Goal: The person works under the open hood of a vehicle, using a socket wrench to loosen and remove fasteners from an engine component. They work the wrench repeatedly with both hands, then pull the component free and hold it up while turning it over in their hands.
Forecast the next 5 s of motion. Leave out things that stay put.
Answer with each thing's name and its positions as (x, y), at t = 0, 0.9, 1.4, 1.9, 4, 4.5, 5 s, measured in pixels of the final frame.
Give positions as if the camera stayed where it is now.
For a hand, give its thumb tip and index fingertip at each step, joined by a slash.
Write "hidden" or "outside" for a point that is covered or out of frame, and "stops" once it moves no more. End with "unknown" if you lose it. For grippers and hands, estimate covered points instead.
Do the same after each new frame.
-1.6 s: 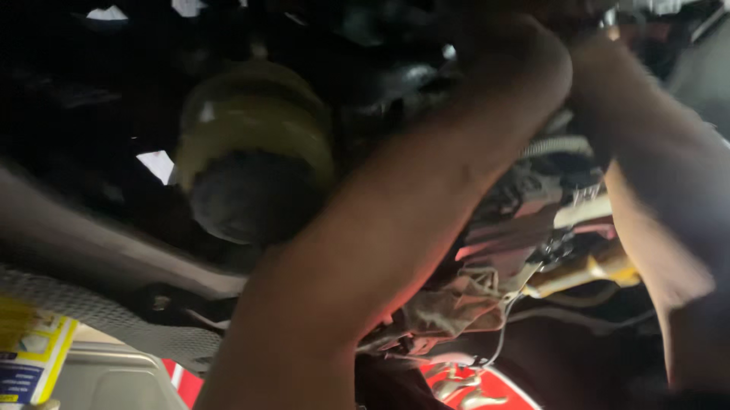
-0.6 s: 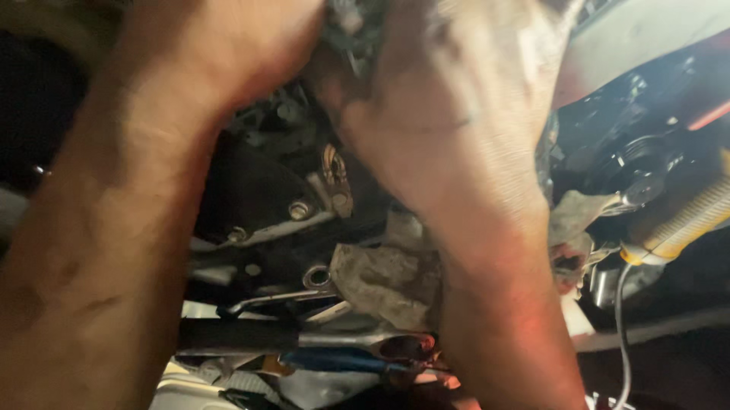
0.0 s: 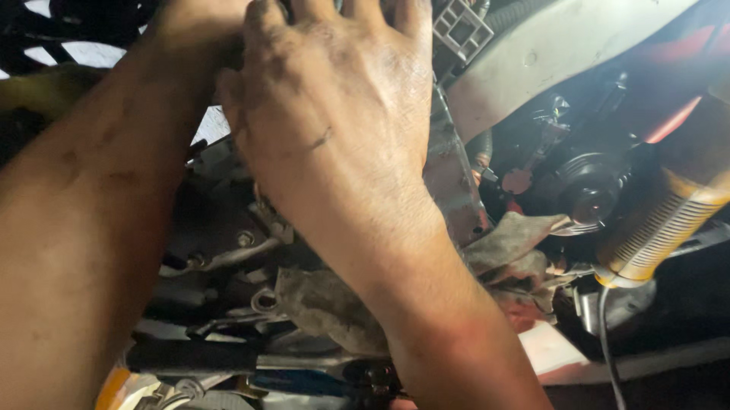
left hand: outside/(249, 7) outside outside outside unknown
right hand: (249, 80)/(285, 25) (254, 78)/(262, 27) (246, 79)/(259, 19) (245, 88)/(258, 29) outside unknown

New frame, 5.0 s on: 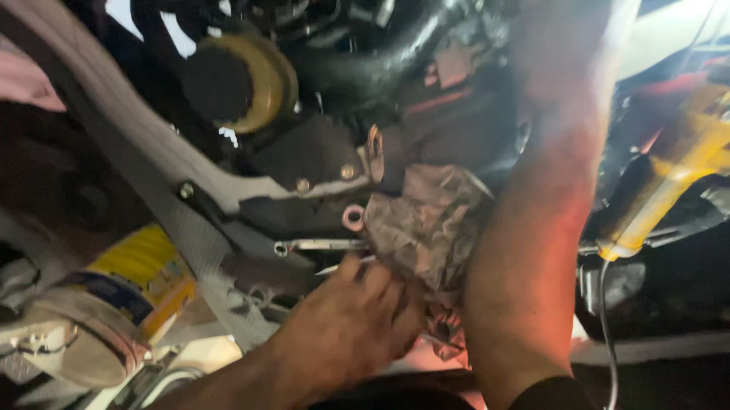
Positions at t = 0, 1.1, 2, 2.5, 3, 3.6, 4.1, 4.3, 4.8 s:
ratchet wrench with black handle: (331, 279) (317, 48) (332, 40) (308, 38) (288, 27) outside outside outside outside
left hand: (401, 327)/(419, 290) (363, 55)/(357, 54) (369, 66)/(363, 63) (358, 51)/(339, 59) (365, 49)/(359, 43) (350, 19)/(340, 18) outside outside (359, 1)/outside
right hand: outside outside outside/(385, 9) outside outside (373, 12)/outside (387, 163)/(403, 127) (405, 165)/(414, 136) (440, 166)/(475, 115)

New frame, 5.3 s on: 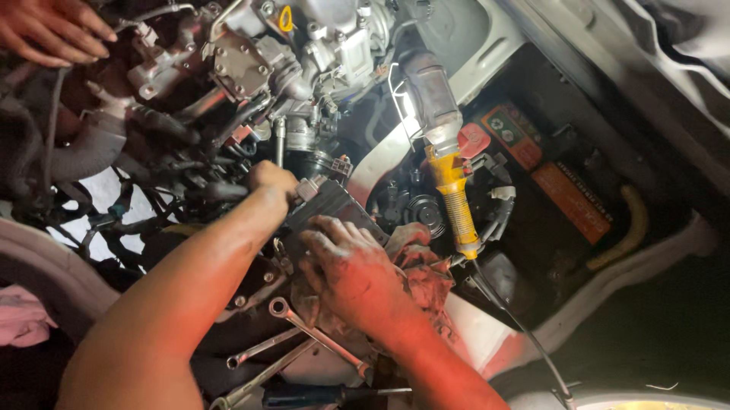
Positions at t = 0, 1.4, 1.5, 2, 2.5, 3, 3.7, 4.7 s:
ratchet wrench with black handle: (245, 190) (221, 206) (217, 205) (199, 202) (213, 205) (225, 199) (241, 199) (252, 228)
socket with extension bar: (279, 143) (278, 156) (279, 157) (272, 154) (277, 160) (287, 155) (295, 151) (305, 170)
left hand: (285, 196)/(281, 191) (272, 207)/(270, 201) (268, 206)/(265, 196) (263, 209)/(264, 199) (260, 209)/(266, 202) (274, 205)/(278, 201) (290, 197)/(291, 201) (302, 220)/(296, 215)
right hand: (306, 264)/(305, 235) (300, 269)/(297, 241) (299, 270)/(296, 242) (295, 273)/(293, 244) (293, 273)/(290, 248) (290, 288)/(283, 261) (285, 188)/(295, 189) outside

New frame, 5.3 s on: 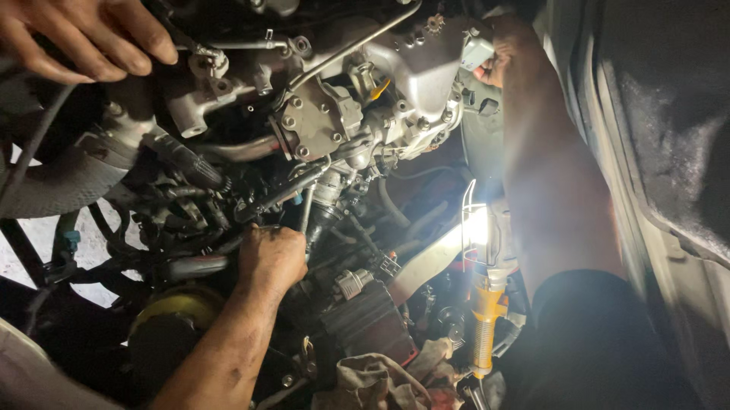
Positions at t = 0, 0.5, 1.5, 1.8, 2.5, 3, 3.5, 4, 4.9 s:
ratchet wrench with black handle: (230, 262) (233, 263) (211, 225) (213, 222) (241, 234) (232, 244) (222, 251) (207, 244) outside
socket with extension bar: (307, 208) (308, 209) (278, 186) (273, 171) (293, 171) (292, 168) (292, 169) (289, 196) (292, 213)
left hand: (292, 258)/(288, 257) (295, 260)/(291, 256) (260, 237)/(252, 230) (240, 238)/(247, 218) (283, 221)/(280, 209) (278, 239)/(270, 238) (286, 238)/(276, 239) (268, 267)/(263, 263) (330, 329)/(328, 315)
right hand: (485, 17)/(475, 25) (488, 29)/(487, 13) (255, 253)/(260, 252) (248, 225)/(247, 225) (270, 200)/(272, 209) (275, 199)/(273, 192) (272, 200)/(271, 202) (278, 201)/(273, 203) (279, 204)/(280, 204)

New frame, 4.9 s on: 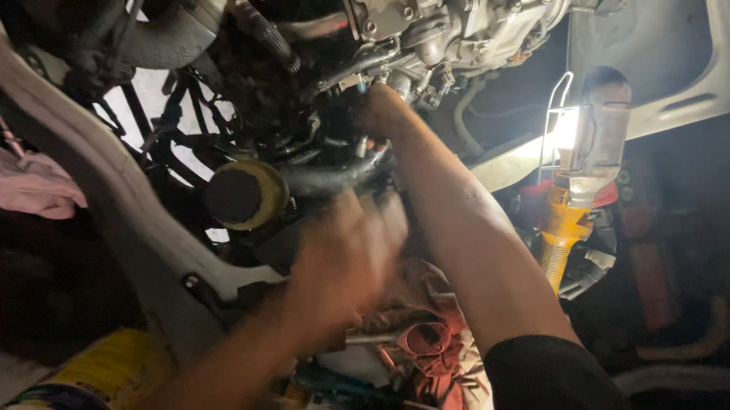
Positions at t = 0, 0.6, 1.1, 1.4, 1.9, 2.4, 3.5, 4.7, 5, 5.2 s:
socket with extension bar: (364, 139) (361, 131) (366, 111) (363, 96) (365, 90) (369, 86) (365, 77) (362, 79) (364, 83) (363, 86)
left hand: (380, 224)/(380, 209) (367, 150)/(369, 145) (371, 138)/(357, 123) (369, 115)/(354, 121) (367, 117)/(356, 119) (375, 97)/(359, 109) (372, 85)/(350, 105) (362, 86)/(347, 112) (360, 81)/(360, 123) (367, 96)/(357, 121)
right hand: (351, 128)/(353, 129) (362, 121)/(369, 117) (392, 197)/(396, 169) (427, 206)/(428, 194) (455, 235)/(457, 214) (460, 231)/(459, 215) (461, 229)/(459, 214) (514, 224)/(528, 209) (508, 226)/(523, 211) (508, 226)/(522, 211)

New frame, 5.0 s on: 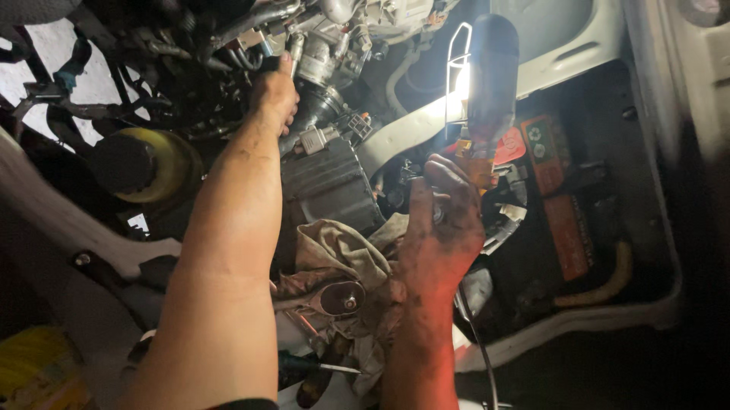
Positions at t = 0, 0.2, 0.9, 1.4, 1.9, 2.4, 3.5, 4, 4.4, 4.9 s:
socket with extension bar: (294, 57) (293, 60) (295, 53) (297, 56) (318, 68) (317, 91) (313, 103) (314, 103) (313, 97) (311, 90)
left hand: (289, 55)/(295, 100) (298, 70)/(291, 98) (295, 58)/(276, 86) (306, 72)/(296, 96) (323, 76)/(313, 93) (322, 92)/(314, 109) (321, 102)/(310, 120) (321, 104)/(310, 120) (318, 108)/(299, 109) (312, 103)/(304, 101)
right hand: (419, 183)/(431, 166) (420, 183)/(431, 166) (417, 183)/(426, 167) (425, 179)/(439, 158) outside outside outside outside outside (346, 89)/(349, 72)

